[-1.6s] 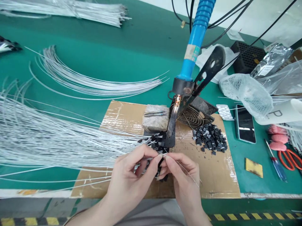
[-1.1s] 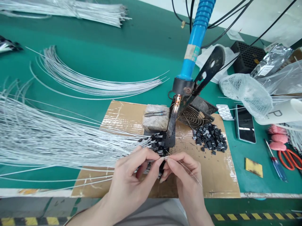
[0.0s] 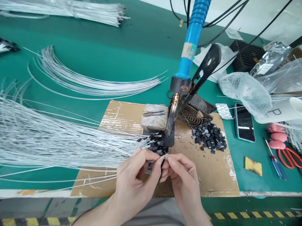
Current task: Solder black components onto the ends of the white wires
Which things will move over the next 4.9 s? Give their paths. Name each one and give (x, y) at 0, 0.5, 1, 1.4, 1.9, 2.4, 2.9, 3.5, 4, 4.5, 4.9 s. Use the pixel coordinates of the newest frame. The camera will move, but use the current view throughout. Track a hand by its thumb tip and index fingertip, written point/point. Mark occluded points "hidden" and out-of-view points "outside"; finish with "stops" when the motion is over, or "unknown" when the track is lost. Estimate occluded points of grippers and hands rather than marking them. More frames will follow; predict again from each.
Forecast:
white wire lead: (151, 161) (150, 155) (150, 156) (150, 155) (151, 157) (151, 155) (152, 148) (152, 141) stops
thin solder wire: (187, 169) (236, 185) (236, 183) (208, 169) (191, 165) (193, 167) (190, 168) (188, 163) stops
small black component: hidden (213, 152) (213, 153) (186, 152) (167, 154) (169, 153) (167, 147) (168, 140) stops
left hand: (157, 157)/(160, 167) (154, 152)/(157, 155) (155, 153)/(157, 159) (155, 152)/(157, 158) (160, 154)/(164, 161) (160, 153)/(163, 161) (161, 145)/(163, 152) (162, 138)/(163, 144) stops
right hand: (169, 158)/(166, 161) (211, 149)/(214, 151) (215, 151)/(215, 153) (187, 148)/(185, 148) (170, 150)/(167, 153) (187, 152)/(173, 146) (183, 154)/(180, 165) (176, 149)/(178, 157) (176, 147)/(177, 155) stops

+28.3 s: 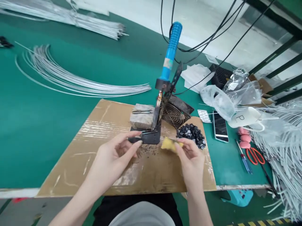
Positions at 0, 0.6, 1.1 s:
yellow sponge: (171, 145) (152, 137) (152, 137)
left hand: (142, 140)/(141, 133) (142, 138)/(148, 137) (143, 135)/(150, 133)
right hand: (176, 142)/(177, 141) (157, 138)/(162, 132) (157, 138)/(164, 130)

